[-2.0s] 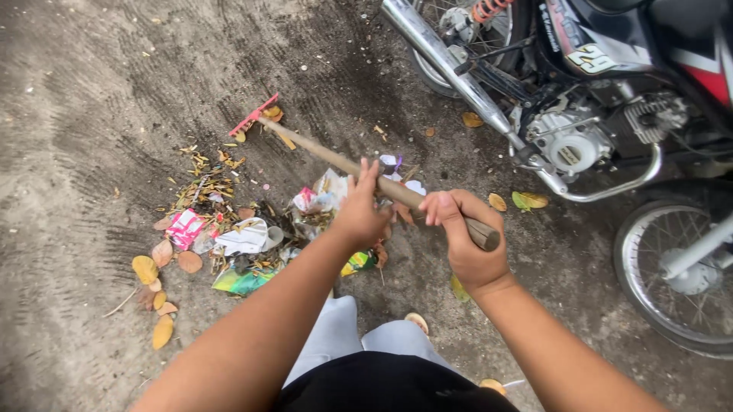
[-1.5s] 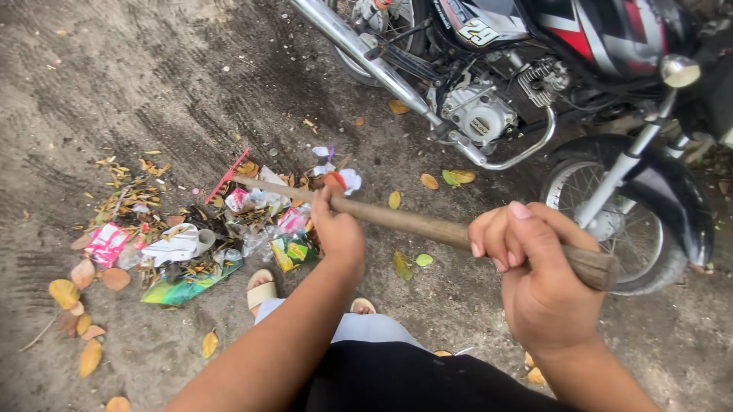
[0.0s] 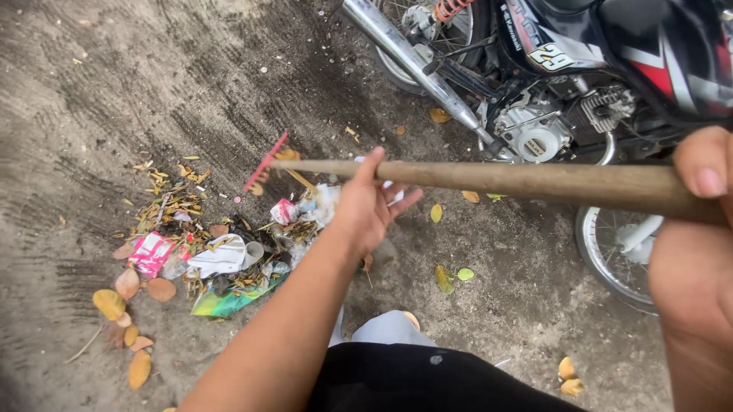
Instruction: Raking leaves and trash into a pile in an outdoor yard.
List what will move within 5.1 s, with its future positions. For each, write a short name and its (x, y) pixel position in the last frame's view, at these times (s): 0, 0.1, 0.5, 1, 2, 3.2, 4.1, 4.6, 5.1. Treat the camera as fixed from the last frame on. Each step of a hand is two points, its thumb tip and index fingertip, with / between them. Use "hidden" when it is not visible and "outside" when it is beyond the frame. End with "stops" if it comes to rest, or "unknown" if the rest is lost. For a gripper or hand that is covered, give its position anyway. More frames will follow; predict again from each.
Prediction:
red rake with wooden handle: (395, 172) (356, 155) (154, 165) (265, 225) outside (435, 335) outside (122, 377) (316, 404)
pile of leaves and trash: (235, 240) (235, 240) (235, 240) (237, 287) (329, 382) (306, 312) (279, 309) (279, 309) (283, 326)
left hand: (376, 150)/(396, 168) (324, 131)/(350, 151) (182, 169)/(187, 166) (333, 238)/(308, 188) (447, 368)/(449, 361) (453, 332)/(451, 315) (320, 359)/(311, 352) (238, 338)/(218, 322) (391, 366)/(365, 346)

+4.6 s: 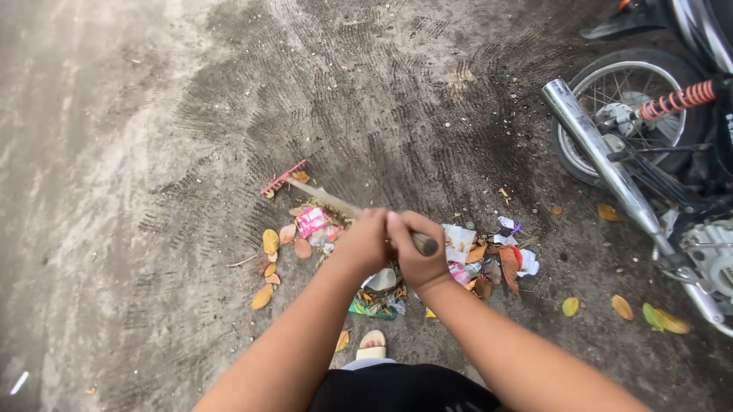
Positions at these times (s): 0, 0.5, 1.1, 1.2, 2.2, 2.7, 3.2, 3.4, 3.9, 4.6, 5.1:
red rake with wooden handle: (341, 206) (434, 303) (597, 403) (582, 391) (340, 206) (473, 272) (612, 385) (594, 354) (403, 236) (494, 318) outside
pile of leaves and trash: (384, 269) (398, 287) (444, 317) (437, 318) (405, 282) (405, 282) (459, 312) (444, 304) (403, 278) (440, 295) (498, 376)
left hand: (397, 235)/(390, 219) (493, 337)/(477, 308) (537, 368)/(543, 354) (522, 357)/(529, 339) (393, 251)/(398, 228) (614, 334)/(623, 306) outside (575, 358)/(556, 333) (374, 243)/(374, 234) (471, 317)/(471, 283) (543, 395)/(540, 385)
right hand: (394, 220)/(394, 239) (570, 355)/(563, 386) outside outside (415, 196)/(399, 222) (521, 338)/(537, 299) outside outside (512, 196)/(497, 241) (665, 324)/(662, 367) outside

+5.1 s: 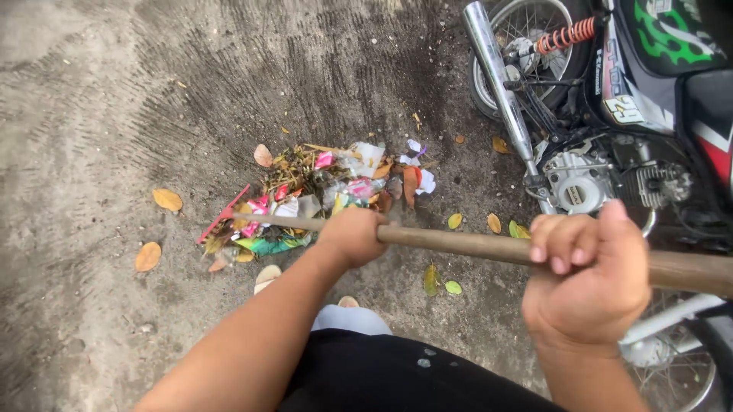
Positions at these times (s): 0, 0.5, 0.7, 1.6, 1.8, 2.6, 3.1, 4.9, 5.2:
red rake with wooden handle: (401, 235) (200, 247) (242, 242) (266, 291) (13, 373) outside outside outside outside
left hand: (381, 241)/(382, 235) (214, 250)/(207, 237) (251, 247)/(240, 219) (279, 290)/(270, 283) (86, 353)/(72, 343) outside/(100, 378) outside outside outside
right hand: (616, 210)/(583, 263) (245, 248)/(249, 265) (301, 241)/(302, 265) (539, 136)/(544, 221) (103, 182)/(146, 269) outside outside unknown

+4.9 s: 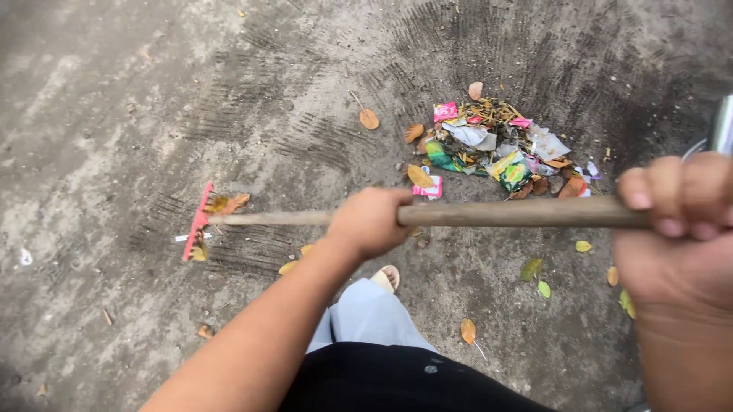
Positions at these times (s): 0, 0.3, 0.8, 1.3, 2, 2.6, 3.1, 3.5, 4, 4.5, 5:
red rake with wooden handle: (421, 215) (328, 214) (534, 232) (586, 146) (599, 112) (647, 89) (582, 164) (631, 343) (662, 354) (732, 139) (627, 143)
pile of leaves and trash: (495, 147) (495, 147) (495, 147) (495, 147) (495, 147) (495, 147) (570, 115) (613, 175) (630, 193) (628, 141) (647, 143)
left hand: (405, 225)/(402, 215) (322, 223)/(314, 201) (529, 244)/(522, 229) (552, 161)/(548, 149) (546, 138)/(553, 134) (608, 108)/(604, 106) (538, 207)/(566, 192) (564, 326)/(617, 337) (605, 331)/(613, 326) (655, 132)/(660, 129) (582, 196)/(607, 187)
right hand: (725, 141)/(683, 220) (462, 202)/(460, 242) unknown

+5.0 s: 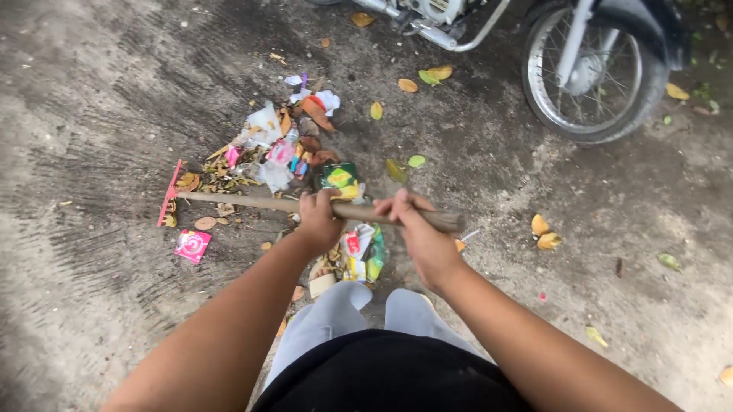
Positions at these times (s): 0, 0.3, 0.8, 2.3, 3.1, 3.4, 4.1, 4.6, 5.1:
red rake with wooden handle: (292, 206) (449, 234) (586, 272) (512, 268) (297, 216) (229, 184) (468, 243) (511, 254) (371, 126)
pile of leaves and trash: (295, 189) (359, 203) (408, 219) (371, 213) (305, 173) (305, 173) (369, 208) (362, 188) (362, 188)
left hand: (345, 218)/(337, 191) (511, 253)/(506, 217) (576, 277)/(572, 263) (478, 274)/(477, 266) (302, 226)/(300, 222) (270, 214)/(270, 197) (462, 246)/(456, 246) (486, 248)/(485, 251) (375, 137)/(381, 146)
right hand: (401, 196)/(396, 221) (652, 219)/(648, 250) outside outside (446, 239)/(423, 222) (301, 231)/(306, 235) (612, 310)/(601, 308) outside/(681, 344) (482, 168)/(474, 166)

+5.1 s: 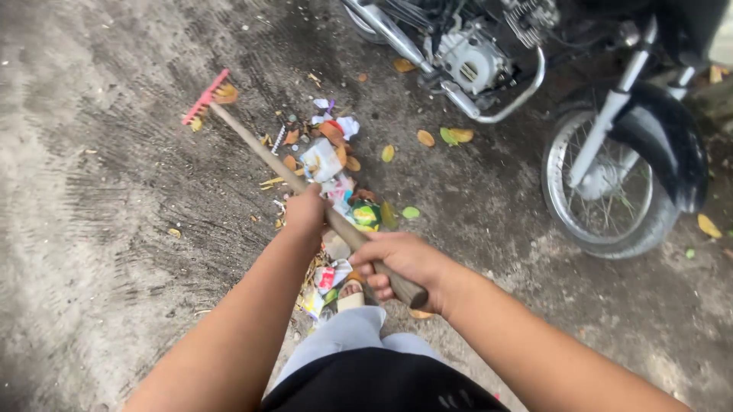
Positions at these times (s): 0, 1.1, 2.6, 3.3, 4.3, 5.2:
red rake with wooden handle: (295, 183) (524, 296) (504, 263) (473, 186) (487, 155) (662, 300)
pile of leaves and trash: (338, 212) (351, 246) (334, 211) stops
left hand: (319, 189)/(325, 198) (504, 274)/(511, 282) (516, 262)/(512, 267) (497, 211)/(489, 214) (503, 215)/(494, 213) (657, 306)/(655, 314)
right hand: (358, 260)/(357, 255) outside (662, 370)/(661, 382) (573, 297)/(567, 297) (520, 247)/(519, 250) outside

